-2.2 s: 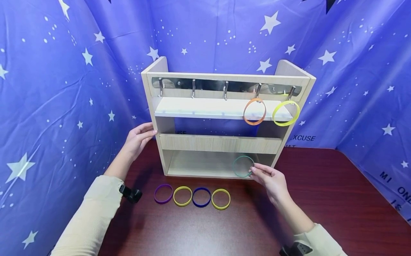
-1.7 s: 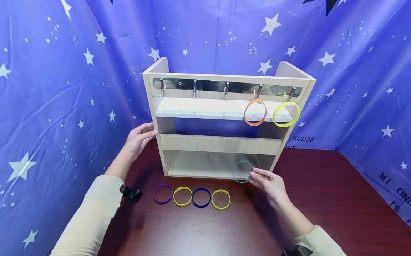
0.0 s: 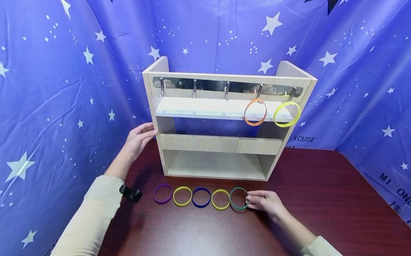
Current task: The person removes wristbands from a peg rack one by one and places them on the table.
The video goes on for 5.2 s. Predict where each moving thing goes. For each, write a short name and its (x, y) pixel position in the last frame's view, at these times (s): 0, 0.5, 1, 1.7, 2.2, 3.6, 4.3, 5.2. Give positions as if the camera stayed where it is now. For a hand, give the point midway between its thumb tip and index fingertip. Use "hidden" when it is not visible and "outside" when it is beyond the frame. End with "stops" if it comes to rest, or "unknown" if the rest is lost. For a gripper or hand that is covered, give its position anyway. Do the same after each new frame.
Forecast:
right hand: (251, 198) (250, 202) (252, 201) (256, 185) (258, 171) (264, 126) (262, 119) (266, 112)

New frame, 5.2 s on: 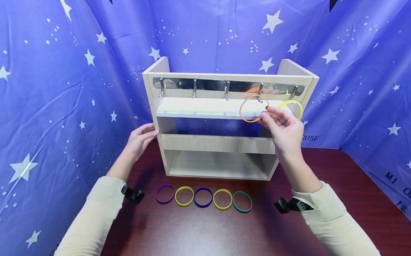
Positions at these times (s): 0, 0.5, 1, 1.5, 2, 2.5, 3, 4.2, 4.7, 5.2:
orange wristband: (254, 108) (261, 111) (262, 118) (257, 132) (254, 145) (253, 154) (256, 161) (263, 184) (265, 192) (263, 198)
right hand: (267, 112) (275, 114) (275, 123) (271, 135) (267, 147) (267, 156) (269, 164) (276, 185) (275, 193) (274, 199)

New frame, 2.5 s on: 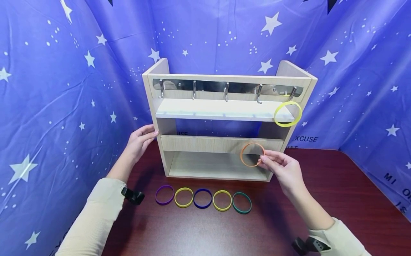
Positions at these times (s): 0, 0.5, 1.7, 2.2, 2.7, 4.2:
orange wristband: (252, 154) (255, 162) (262, 184) (264, 194) (262, 199) (260, 201)
right hand: (266, 156) (268, 165) (275, 185) (275, 194) (274, 200) (275, 193)

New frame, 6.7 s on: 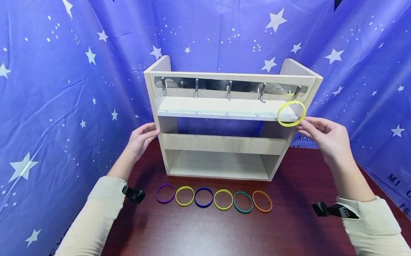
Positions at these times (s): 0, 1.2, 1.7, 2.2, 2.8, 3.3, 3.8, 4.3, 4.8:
yellow wristband: (292, 114) (291, 114) (296, 112) (297, 113) (290, 129) (282, 145) (282, 156) (283, 169) (284, 179)
right hand: (305, 122) (306, 118) (314, 114) (316, 115) (307, 129) (298, 143) (297, 156) (298, 169) (298, 177)

